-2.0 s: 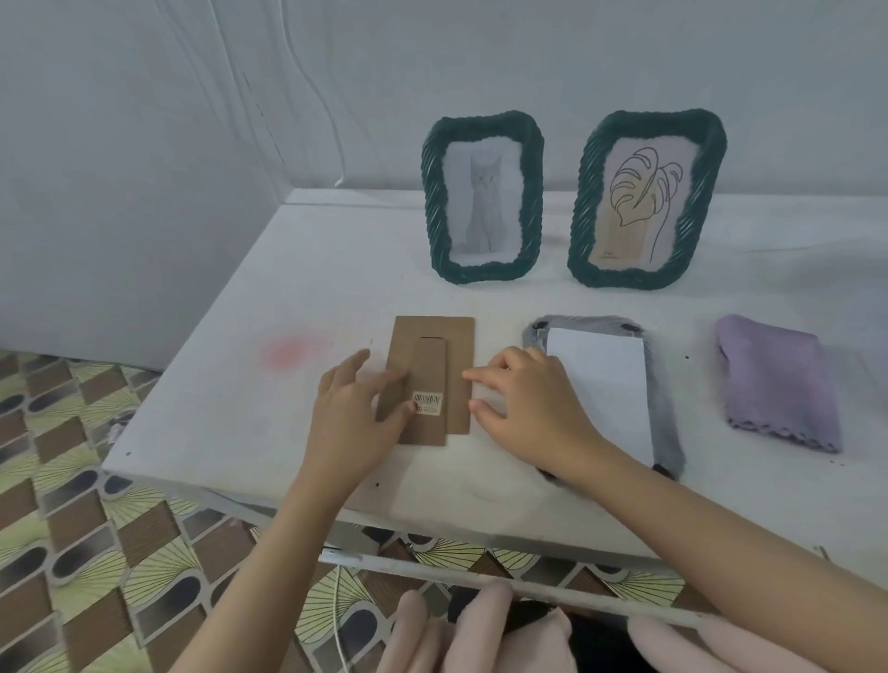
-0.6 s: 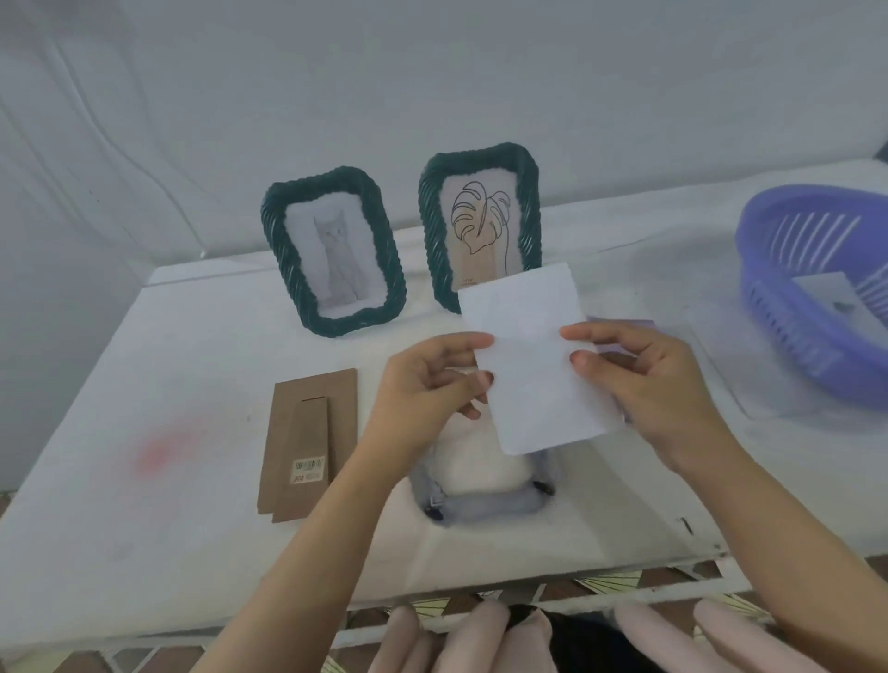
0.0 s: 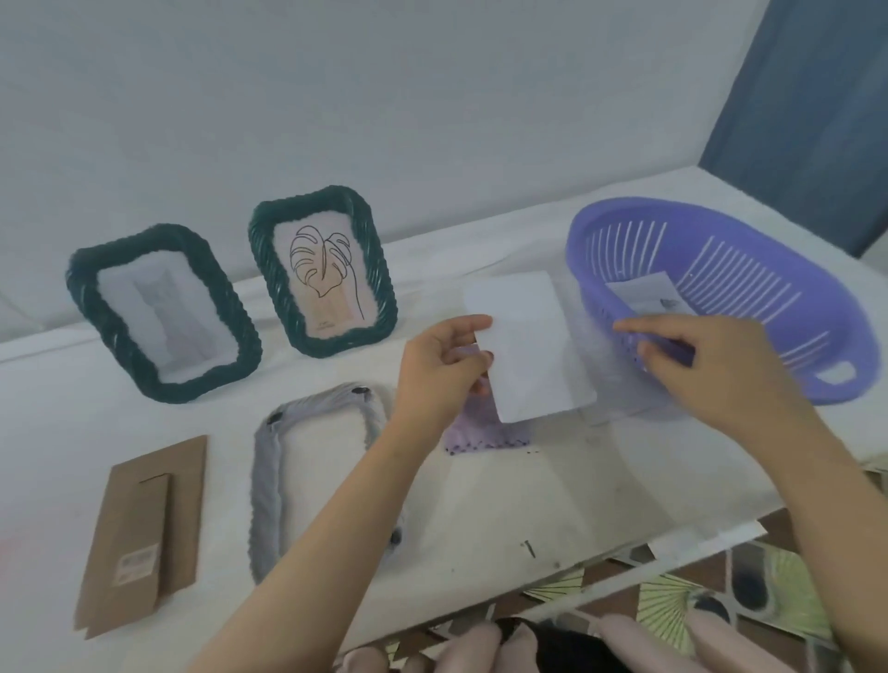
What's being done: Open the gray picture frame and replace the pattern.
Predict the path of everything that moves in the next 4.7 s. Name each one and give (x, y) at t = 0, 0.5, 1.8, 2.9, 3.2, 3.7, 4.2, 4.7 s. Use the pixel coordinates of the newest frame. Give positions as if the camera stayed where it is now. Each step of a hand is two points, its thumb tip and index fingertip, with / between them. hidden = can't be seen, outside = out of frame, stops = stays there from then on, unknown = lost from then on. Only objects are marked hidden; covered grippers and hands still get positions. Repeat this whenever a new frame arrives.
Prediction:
paper with cat picture: (530, 346) (610, 347) (576, 378) stops
paper with rose picture: (652, 297) hidden (669, 322) (662, 285) (525, 305) (342, 451) (308, 488) (309, 484)
purple plastic basket: (721, 296) (734, 283) (681, 295) stops
left hand: (483, 359)/(489, 323) (560, 363)/(566, 337) (621, 320)/(604, 271) (610, 246)/(638, 232) (487, 314)/(500, 299) (301, 454)/(307, 433) (279, 487)/(278, 464) (292, 483)/(287, 449)
right hand: (642, 341)/(612, 325) (677, 302)/(653, 281) (695, 305)/(686, 282) (648, 285)/(645, 248) (548, 316)/(546, 290) (393, 438)/(383, 429) (355, 474)/(354, 456) (351, 479)/(349, 449)

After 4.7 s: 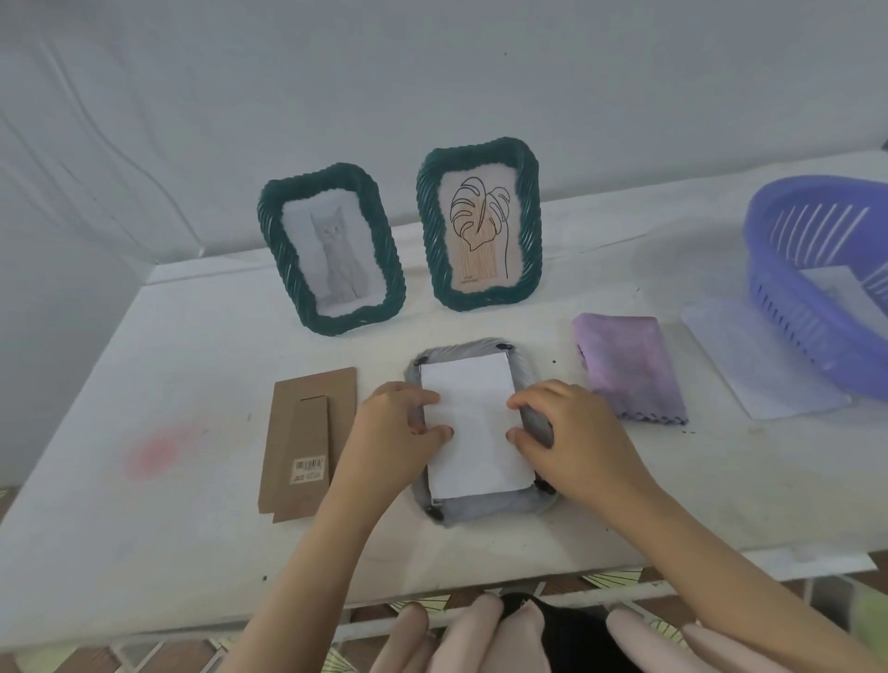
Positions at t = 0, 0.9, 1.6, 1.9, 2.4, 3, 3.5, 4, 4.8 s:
brown cardboard frame backing: (305, 441) (305, 441) (343, 409) (438, 405) (481, 424) (476, 422) (476, 431) stops
left hand: (447, 422)/(440, 391) (300, 454)/(252, 403) (309, 434)/(299, 388) (404, 422)/(398, 377) (463, 437)/(455, 393) (455, 435)/(448, 387) (458, 443)/(448, 398) (427, 384)/(421, 354) (431, 381)/(427, 347)
right hand: (507, 427)/(502, 400) (345, 456)/(336, 400) (370, 417)/(366, 383) (463, 407)/(454, 379) (513, 426)/(500, 390) (512, 437)/(499, 386) (513, 443)/(499, 396) (506, 367)/(504, 337) (508, 364)/(496, 348)

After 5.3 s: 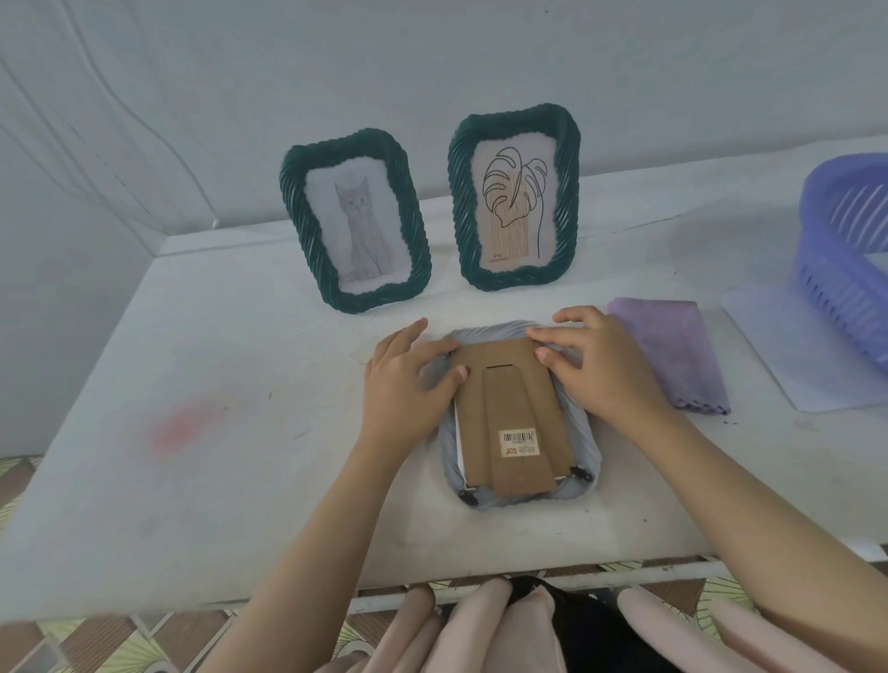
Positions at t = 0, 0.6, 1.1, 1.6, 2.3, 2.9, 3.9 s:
gray picture frame: (515, 413) (515, 413) (515, 413) (515, 413) (512, 414) (490, 393) (486, 376)
brown cardboard frame backing: (509, 413) (509, 418) (509, 418) (509, 418) (509, 417) (482, 392) hidden
left hand: (460, 365)/(459, 339) (465, 494)/(484, 447) (482, 501)/(483, 455) (476, 480)/(476, 475) (508, 472)/(504, 399) (535, 342)/(471, 292) (425, 367)/(415, 338)
right hand: (540, 348)/(529, 327) (568, 470)/(548, 434) (569, 477)/(551, 439) (569, 470)/(549, 439) (557, 447)/(561, 376) (610, 350)/(544, 321) (543, 381)/(561, 325)

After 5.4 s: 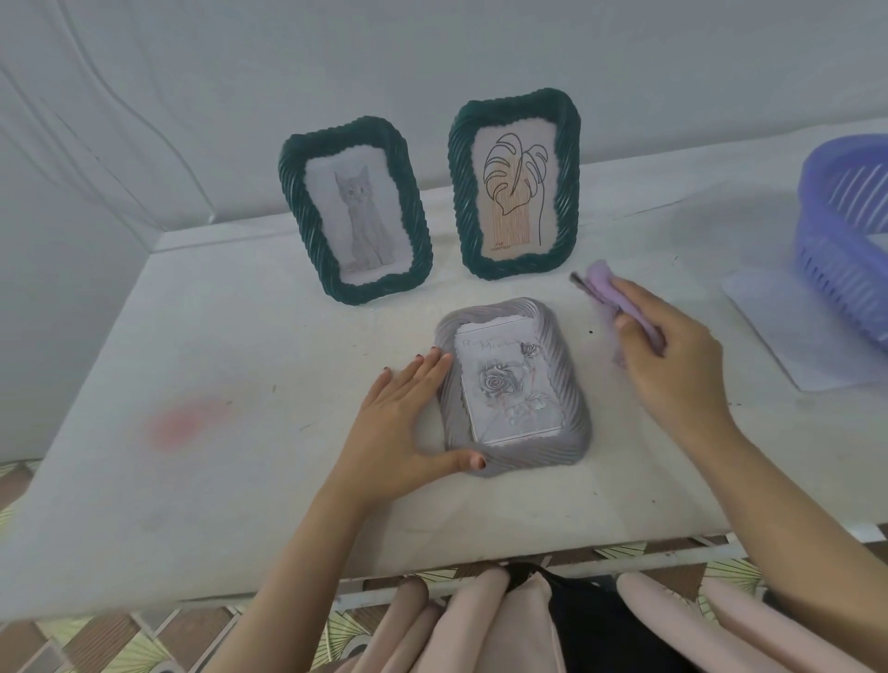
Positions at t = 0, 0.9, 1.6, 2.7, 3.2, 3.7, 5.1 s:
gray picture frame: (513, 387) (513, 387) (513, 387) (507, 388) (519, 379) (547, 337) (686, 172)
paper with rose picture: (508, 380) (508, 380) (508, 380) (509, 393) (515, 385) (552, 337) (703, 165)
folded purple cloth: (620, 307) (509, 409) (514, 411) (685, 359) stops
left hand: (491, 458)/(453, 346) (486, 465)/(447, 347) (485, 462)/(447, 349) (479, 428)/(444, 347) (441, 418)/(426, 364) (467, 347)/(482, 321) (633, 157)/(636, 162)
right hand: (628, 314)/(616, 269) (508, 442)/(477, 399) (524, 437)/(488, 410) (572, 390)/(580, 346) (568, 390)/(584, 320) (610, 376)/(640, 303) (773, 109)/(727, 119)

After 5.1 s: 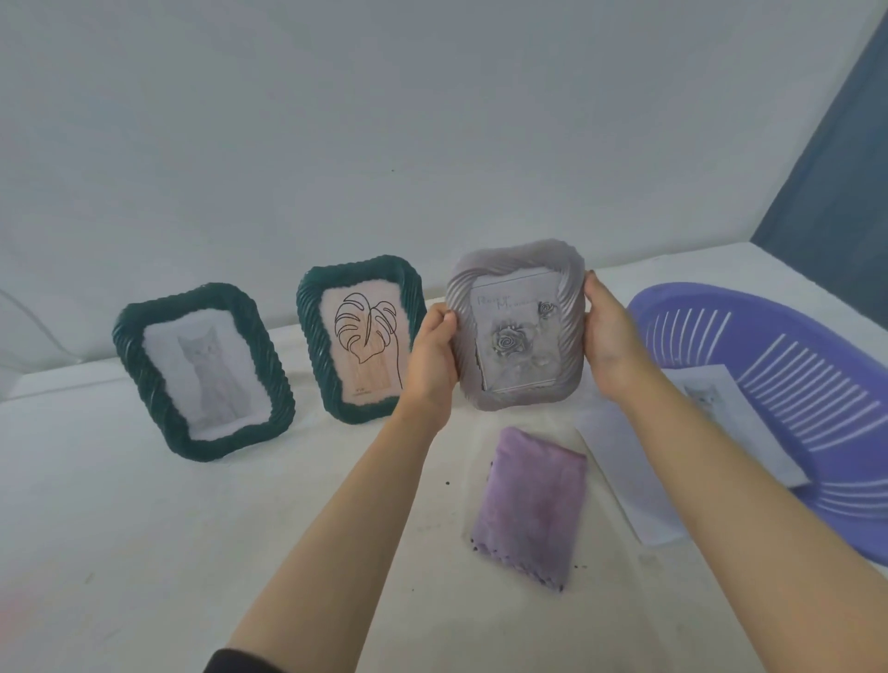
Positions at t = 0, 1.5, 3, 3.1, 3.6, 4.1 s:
paper with cat picture: (631, 472) (631, 472) (631, 472) (631, 472) (668, 485) (658, 460)
purple plastic basket: (777, 409) (777, 409) (777, 409) (777, 409) (803, 413) (827, 420)
left hand: (461, 318)/(465, 322) (464, 363)/(459, 295) (568, 464)/(562, 425) (604, 456)/(576, 413) (630, 463)/(596, 391) (609, 444)/(631, 409)
right hand: (580, 273)/(546, 280) (573, 335)/(587, 284) (693, 457)/(677, 399) (710, 453)/(702, 387) (725, 467)/(721, 396) (731, 466)/(730, 393)

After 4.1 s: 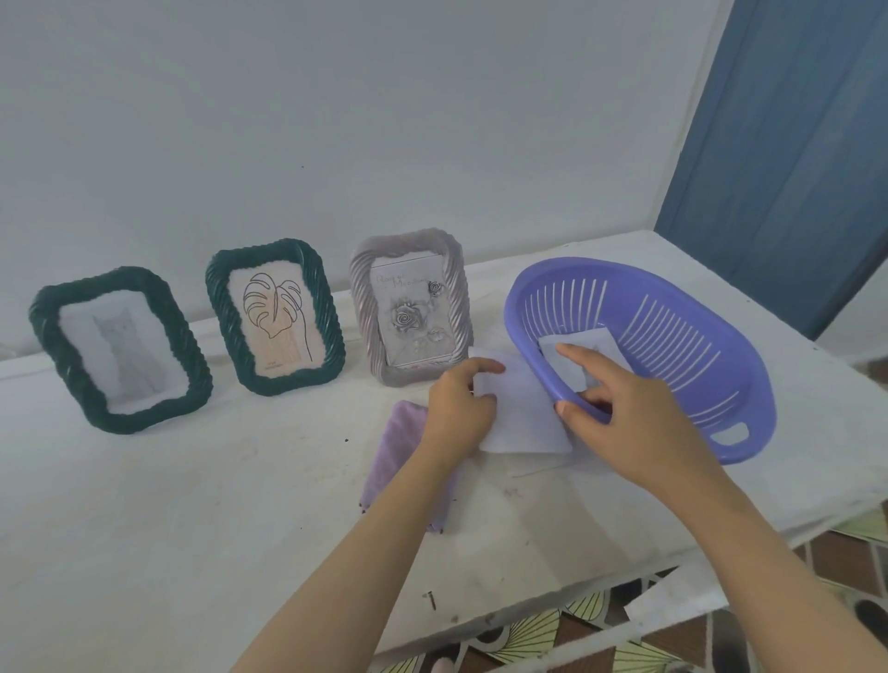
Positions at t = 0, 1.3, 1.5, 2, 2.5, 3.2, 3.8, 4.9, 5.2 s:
paper with cat picture: (520, 405) (535, 421) (515, 409) (475, 405) (525, 438) (519, 343) (605, 281) (608, 376) (599, 375)
purple plastic basket: (642, 357) (662, 338) (659, 340) (638, 366) stops
left hand: (483, 395)/(503, 364) (507, 403)/(516, 341) (502, 394)/(513, 368) (462, 381)/(460, 345) (498, 445)/(514, 416) (532, 403)/(507, 349) (544, 294)/(572, 266) (549, 322)/(566, 298) (413, 377)/(439, 354)
right hand: (555, 395)/(555, 335) (598, 351)/(592, 289) (591, 355)/(583, 295) (536, 390)/(552, 318) (558, 458)/(598, 391) (523, 426)/(600, 338) (659, 298)/(650, 280) (635, 352)/(632, 345) (538, 341)/(527, 323)

